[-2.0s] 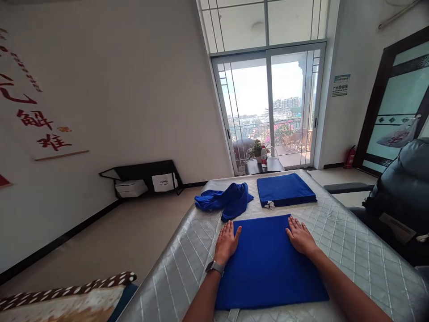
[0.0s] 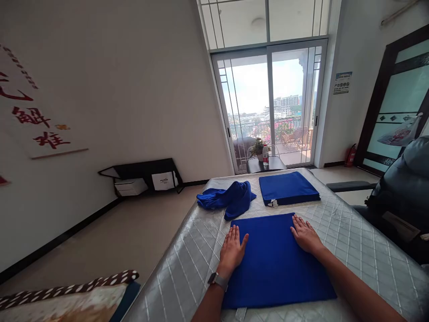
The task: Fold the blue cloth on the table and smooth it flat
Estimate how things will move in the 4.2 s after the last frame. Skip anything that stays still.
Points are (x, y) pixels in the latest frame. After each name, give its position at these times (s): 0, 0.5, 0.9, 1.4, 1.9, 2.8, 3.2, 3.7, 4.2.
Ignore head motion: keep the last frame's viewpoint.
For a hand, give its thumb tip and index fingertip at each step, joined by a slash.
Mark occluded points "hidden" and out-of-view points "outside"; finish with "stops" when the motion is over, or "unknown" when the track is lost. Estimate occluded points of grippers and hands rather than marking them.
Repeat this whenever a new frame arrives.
left hand: (247, 237)/(238, 228) (247, 237)/(237, 227) (247, 237)/(237, 228) (281, 239)/(276, 225) (294, 225)/(287, 217) (247, 229)/(237, 222) (246, 229)/(237, 222) (247, 228)/(237, 219) (306, 236)/(299, 225)
right hand: (292, 229)/(292, 218) (291, 228)/(292, 217) (288, 226)/(291, 215) (290, 226)/(292, 215) (292, 227)/(292, 215) (289, 226)/(291, 215) (292, 232)/(293, 220) (293, 236)/(295, 224) (298, 240)/(294, 225)

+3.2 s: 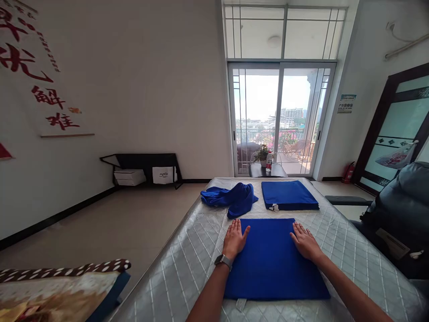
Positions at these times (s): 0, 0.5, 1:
left hand: (249, 228)/(240, 220) (250, 226)/(241, 218) (305, 240)/(299, 229)
right hand: (291, 236)/(293, 225) (292, 239)/(295, 228) (297, 244)/(293, 230)

